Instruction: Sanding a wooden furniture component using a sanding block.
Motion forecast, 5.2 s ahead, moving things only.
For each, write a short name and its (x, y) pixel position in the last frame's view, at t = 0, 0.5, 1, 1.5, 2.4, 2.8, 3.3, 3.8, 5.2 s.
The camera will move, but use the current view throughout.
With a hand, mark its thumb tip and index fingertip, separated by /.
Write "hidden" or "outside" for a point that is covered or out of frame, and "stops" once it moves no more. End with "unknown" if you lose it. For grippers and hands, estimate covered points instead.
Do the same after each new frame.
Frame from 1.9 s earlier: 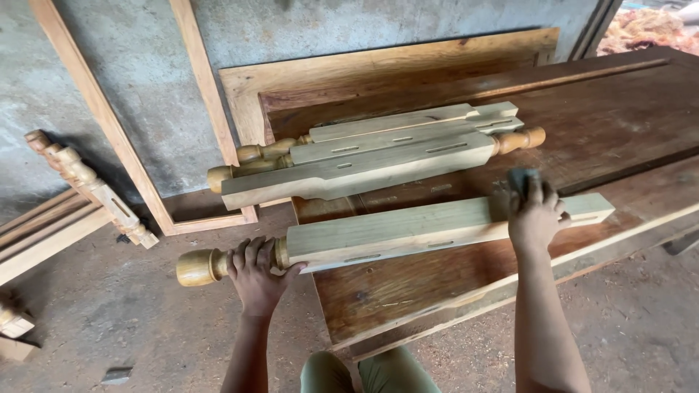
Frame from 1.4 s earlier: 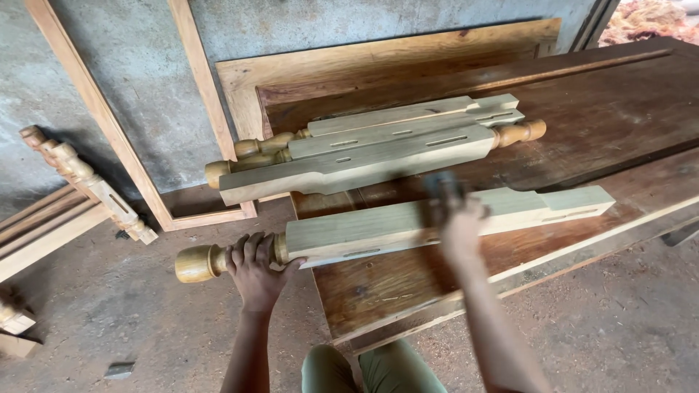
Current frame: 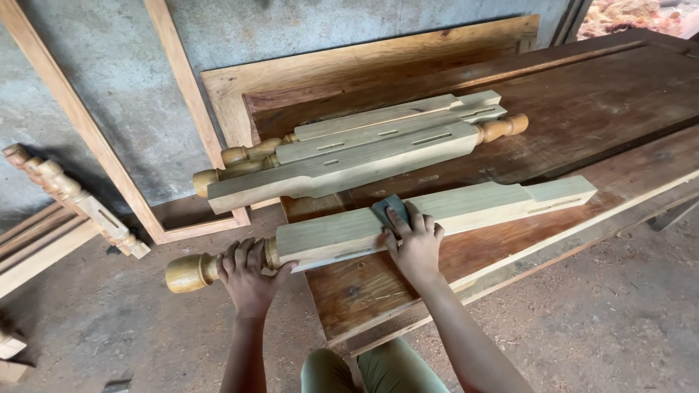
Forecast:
pale wooden furniture leg with turned end: (380, 228) (379, 230) (380, 230) (380, 229) (382, 231) (381, 230) (382, 236) (388, 248) (392, 262)
dark gray sanding block: (392, 213) (393, 214) (394, 215) (395, 215) (396, 216) (396, 215) (401, 232) (413, 255) (434, 227)
left hand: (296, 264)/(258, 243) (297, 264)/(259, 243) (297, 264)/(260, 244) (298, 264)/(260, 245) (297, 266)/(262, 245) (297, 265)/(262, 247) (287, 275)/(261, 257) (264, 276)/(253, 277) (266, 285)/(262, 272)
right hand: (389, 234)/(392, 210) (391, 236)/(394, 213) (391, 236)/(396, 213) (391, 237)/(396, 214) (391, 237)/(396, 214) (392, 237)/(396, 214) (396, 256)/(401, 231) (406, 283)/(413, 259) (434, 239)/(437, 227)

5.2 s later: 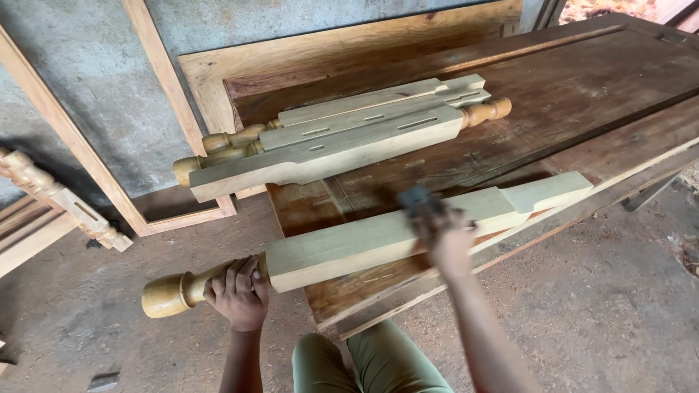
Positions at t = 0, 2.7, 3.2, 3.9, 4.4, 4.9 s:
dark gray sanding block: (419, 204) (414, 207) (414, 207) (414, 207) (414, 207) (382, 215)

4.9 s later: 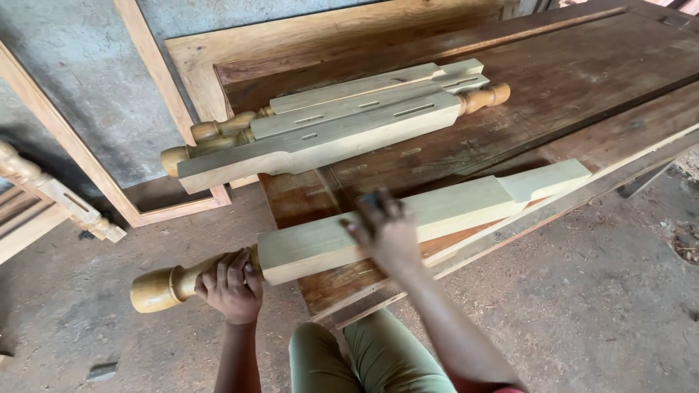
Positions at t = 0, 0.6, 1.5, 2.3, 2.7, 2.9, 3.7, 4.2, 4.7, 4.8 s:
dark gray sanding block: (375, 207) (502, 187) (501, 186) (447, 193) (438, 197) (372, 213) (454, 190) (321, 231) (437, 190) (439, 191)
right hand: (343, 221)/(352, 198) (485, 187)/(488, 178) (486, 188)/(492, 176) (438, 191)/(437, 179) (426, 199)/(428, 183) (365, 218)/(359, 200) (441, 198)/(444, 180) (313, 246)/(310, 226) (426, 200)/(428, 184) (432, 201)/(435, 184)

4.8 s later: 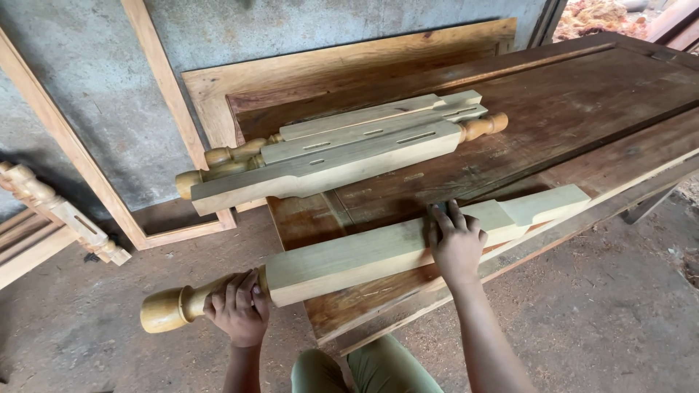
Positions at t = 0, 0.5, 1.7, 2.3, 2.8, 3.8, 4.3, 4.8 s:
pale wooden furniture leg with turned end: (379, 251) (379, 249) (380, 248) (379, 248) (377, 249) (381, 245) (373, 219) (379, 217)
dark gray sanding block: (441, 216) (351, 240) (357, 243) (439, 212) (445, 218) (462, 235) (482, 190) outside
left hand: (256, 284)/(251, 270) (256, 284)/(251, 270) (255, 285)/(250, 271) (254, 285)/(250, 270) (255, 285)/(249, 271) (270, 299)/(239, 271) (243, 252)/(230, 261) (280, 271)/(258, 240)
right hand: (435, 225)/(438, 209) (345, 252)/(340, 231) (351, 254)/(346, 236) (432, 218)/(432, 204) (437, 231)/(441, 212) (446, 247)/(464, 225) (480, 193)/(475, 180) outside

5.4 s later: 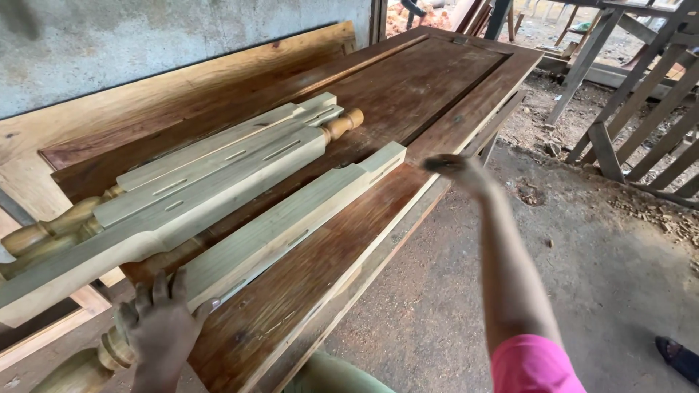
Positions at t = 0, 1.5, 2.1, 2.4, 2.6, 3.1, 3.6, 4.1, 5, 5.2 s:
pale wooden furniture leg with turned end: (260, 240) (233, 210) (232, 209) (228, 208) (229, 209) (228, 207) (220, 211) (215, 216) (218, 214) (220, 212)
dark gray sanding block: (439, 165) (333, 182) (412, 128) (428, 96) (387, 170) (368, 187) (388, 186) stops
left hand: (212, 301)/(177, 270) (211, 247)/(178, 215) (207, 249)/(174, 219) (205, 248)/(173, 219) (207, 248)/(173, 219) (204, 247)/(169, 218) (201, 248)/(164, 217) (202, 249)/(161, 218) (199, 251)/(160, 234) (200, 250)/(161, 233)
right hand: (427, 167)/(426, 165) (333, 191)/(328, 171) (401, 123)/(429, 99) (419, 96)/(434, 86) (373, 173)/(385, 161) (361, 195)/(367, 176) (378, 196)/(393, 177) stops

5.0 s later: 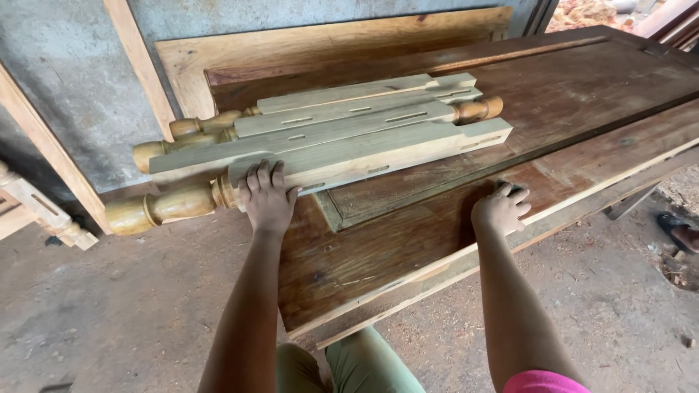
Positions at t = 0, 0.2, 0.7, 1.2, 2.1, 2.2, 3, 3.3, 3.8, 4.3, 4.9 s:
pale wooden furniture leg with turned end: (328, 163) (330, 161) (328, 165) (326, 164) (313, 163) (314, 161) (312, 161) (312, 163) (322, 165) (310, 179) (310, 179)
dark gray sanding block: (501, 190) (503, 188) (501, 191) (427, 177) (418, 134) (414, 134) (416, 128) (417, 153) (441, 192) (450, 195) (247, 285)
left hand: (301, 190)/(276, 162) (302, 190)/(277, 162) (300, 191)/(275, 164) (301, 191)/(274, 162) (298, 187)/(268, 162) (298, 187)/(269, 162) (296, 188)/(268, 163) (294, 186)/(265, 160) (271, 189)/(260, 169) (116, 298)/(96, 288) (268, 310)/(224, 259)
right hand: (491, 201)/(514, 185) (491, 202)/(515, 186) (490, 202)/(510, 184) (425, 189)/(429, 163) (412, 139)/(414, 124) (406, 142)/(410, 131) (413, 138)/(412, 122) (419, 159)/(422, 141) (443, 195)/(446, 179) (456, 197)/(464, 183) (259, 294)/(242, 257)

